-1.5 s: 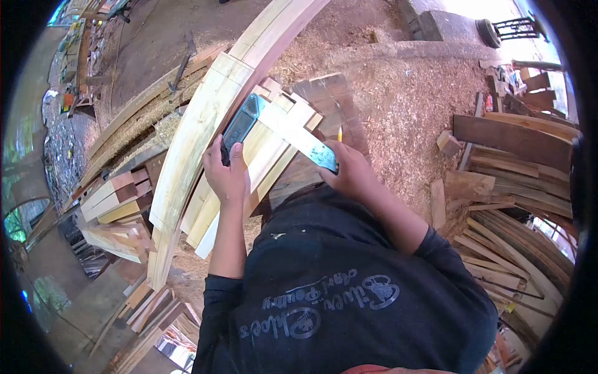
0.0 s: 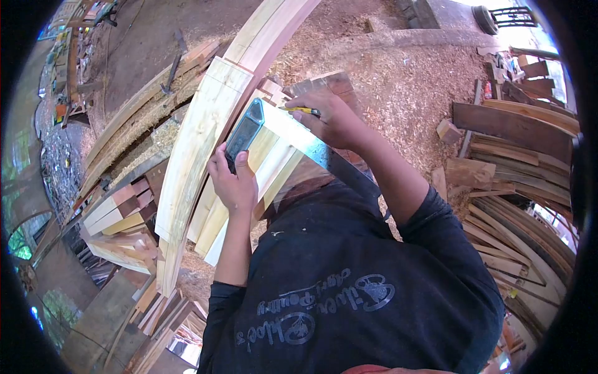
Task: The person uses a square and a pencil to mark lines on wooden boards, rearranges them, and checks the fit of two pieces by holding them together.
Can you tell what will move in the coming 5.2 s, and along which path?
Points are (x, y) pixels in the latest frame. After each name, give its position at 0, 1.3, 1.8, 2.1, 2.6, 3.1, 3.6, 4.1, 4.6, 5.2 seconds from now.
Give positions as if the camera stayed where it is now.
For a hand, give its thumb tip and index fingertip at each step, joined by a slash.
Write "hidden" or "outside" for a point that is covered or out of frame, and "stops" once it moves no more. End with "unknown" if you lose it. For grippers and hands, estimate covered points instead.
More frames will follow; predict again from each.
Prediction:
metal try square with blue-black handle: (285, 125) (290, 127) (294, 122) (291, 119) (290, 119) (291, 119) (292, 119) (284, 129) (195, 272) (210, 255)
yellow pencil: (301, 110) (358, 136) (361, 131) (338, 118) (311, 112) (312, 110) (327, 123) (354, 143) (213, 250) (194, 219)
left hand: (242, 152)/(226, 145) (244, 151)/(226, 143) (251, 145)/(229, 137) stops
right hand: (297, 117)/(290, 108) (353, 145)/(346, 132) (355, 139)/(353, 124) (333, 127)/(329, 111) (304, 118)/(298, 106) (305, 118)/(301, 107) (323, 130)/(314, 120) (342, 160)/(340, 142) (231, 270)/(224, 250) (227, 230)/(198, 225)

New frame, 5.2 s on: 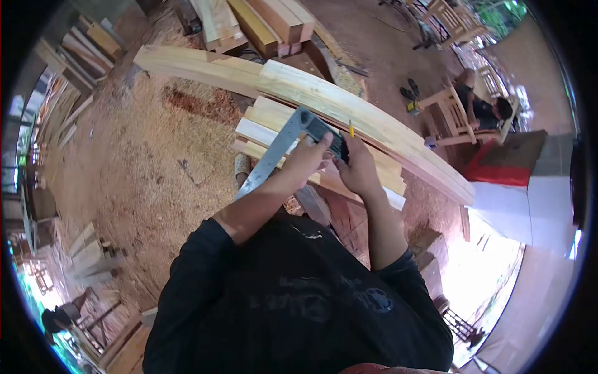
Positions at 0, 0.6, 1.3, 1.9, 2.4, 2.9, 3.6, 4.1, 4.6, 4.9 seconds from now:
metal try square with blue-black handle: (288, 137) (270, 130) (272, 126) (268, 128) (266, 128) (265, 126) (265, 129) (268, 149) (266, 146) (266, 143)
yellow pencil: (351, 131) (329, 114) (337, 119) (330, 120) (327, 118) (326, 117) (334, 105) (248, 117) (248, 119) (249, 112)
left hand: (328, 132)/(328, 143) (308, 125)/(309, 134) (312, 130)/(313, 123) (313, 126)/(307, 120) (312, 123)/(306, 117) (313, 123)/(305, 117) (312, 122)/(305, 117) (314, 128)/(313, 119) (307, 123)/(311, 120) (312, 123)/(311, 122)
right hand: (337, 160)/(343, 133) (320, 142)/(321, 113) (323, 135)/(327, 122) (319, 134)/(322, 124) (318, 132)/(318, 121) (316, 129)/(317, 122) (327, 132)/(327, 117) (245, 118)/(247, 122) (243, 120)/(246, 120) (245, 114)/(247, 114)

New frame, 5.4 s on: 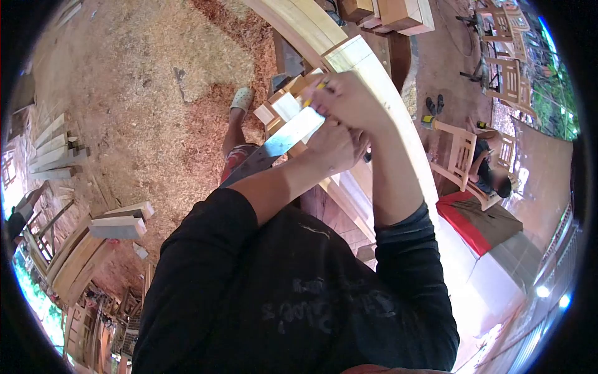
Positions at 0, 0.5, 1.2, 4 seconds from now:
metal try square with blue-black handle: (301, 124) (308, 116) (300, 111) (292, 119)
yellow pencil: (314, 93) (390, 169) (384, 154) (311, 79)
left hand: (362, 141)/(364, 135) (369, 153)/(365, 131) (362, 157)/(360, 131) (370, 150)/(362, 121)
right hand: (308, 95)/(307, 96) (385, 168)/(386, 161) (373, 151)/(381, 142) (294, 88)/(298, 89)

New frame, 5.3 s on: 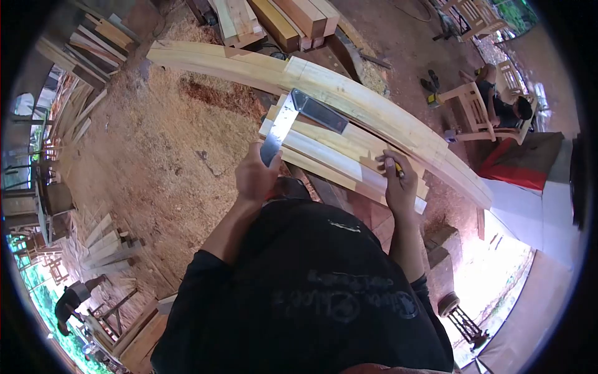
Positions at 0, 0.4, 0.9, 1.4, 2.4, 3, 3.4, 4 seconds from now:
metal try square with blue-black handle: (288, 112) (362, 159) (398, 115) (400, 111) stops
yellow pencil: (397, 167) (403, 151) (391, 158) (380, 164) outside (348, 149) (421, 242) (428, 202)
whitish wooden board: (336, 161) (336, 161) (336, 161) (335, 171) outside outside stops
left hand: (280, 154)/(263, 146) (330, 174)/(322, 155) (278, 146)/(269, 109) (269, 163)/(265, 142) (182, 106)/(177, 98) (248, 125)/(243, 117) (280, 131)/(272, 114) (281, 132)/(280, 106)
right hand: (386, 161)/(387, 150) (375, 180)/(395, 149) (424, 144)/(437, 132) (368, 195)/(374, 171) (226, 8)/(243, 3) (347, 167)/(343, 157) (414, 240)/(421, 235) (420, 199)/(428, 195)

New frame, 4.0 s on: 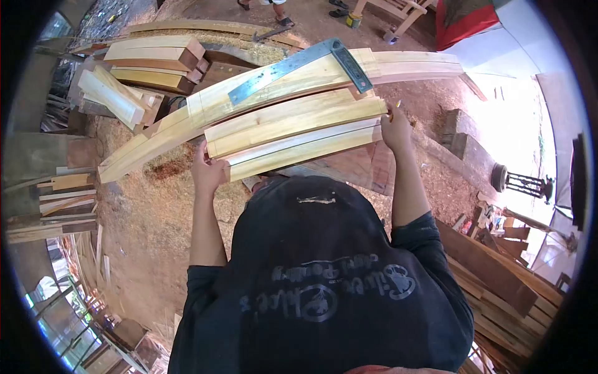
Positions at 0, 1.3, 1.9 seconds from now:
yellow pencil: (393, 112) (400, 127) (400, 134)
pale yellow wooden board: (297, 124) (296, 134) (296, 139)
right hand: (383, 116)/(389, 105) (379, 127)/(392, 118) (380, 144)/(393, 131)

